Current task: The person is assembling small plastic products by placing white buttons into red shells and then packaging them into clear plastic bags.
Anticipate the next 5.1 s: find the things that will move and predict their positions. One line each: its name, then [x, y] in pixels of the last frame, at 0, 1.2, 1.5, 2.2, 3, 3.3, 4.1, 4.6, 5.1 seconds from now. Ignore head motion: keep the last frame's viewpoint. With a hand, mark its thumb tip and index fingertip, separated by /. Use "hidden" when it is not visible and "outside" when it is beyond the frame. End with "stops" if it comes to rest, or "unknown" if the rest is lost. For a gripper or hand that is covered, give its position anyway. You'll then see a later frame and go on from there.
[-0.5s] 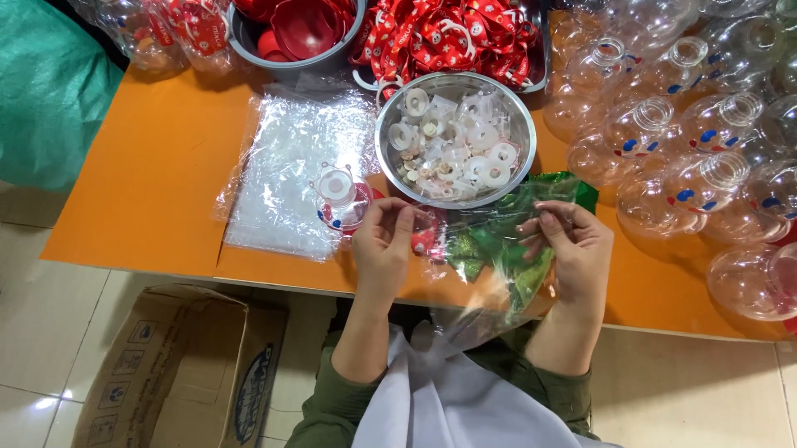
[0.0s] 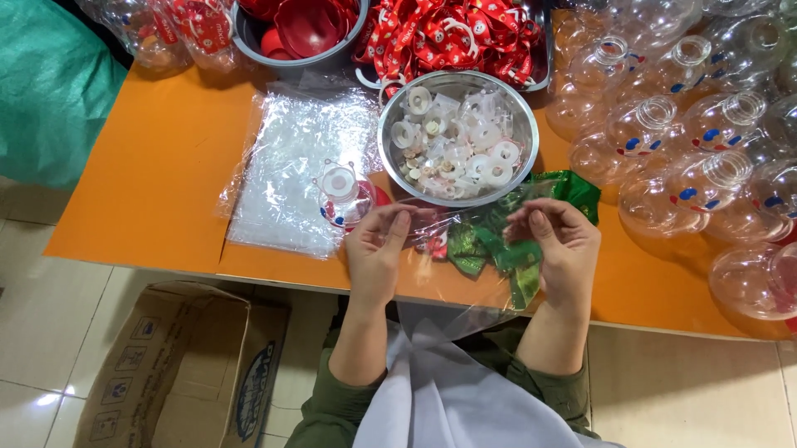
clear plastic bag: [471, 259] [252, 281] [251, 280] [202, 205] [408, 207] [409, 205] [417, 217] [423, 221] [439, 222]
clear figure-shaped bottle with red shell and white cap: [347, 199] [362, 217] [373, 216] [435, 209] [510, 217] [521, 218] [513, 217] [517, 214] [498, 215]
left hand: [406, 213]/[414, 208] [168, 236]/[179, 232] [156, 243]/[166, 239] [198, 311]/[196, 300] [394, 217]/[392, 202] [383, 211]/[372, 184] [391, 223]/[396, 205] [390, 216]/[370, 212] [407, 214]/[391, 194]
right hand: [536, 210]/[529, 204] [351, 252]/[360, 192] [360, 236]/[380, 191] [468, 211]/[479, 178] [571, 219]/[572, 185] [586, 223]/[589, 187] [578, 212]/[572, 179] [585, 212]/[567, 182] [565, 214]/[530, 178]

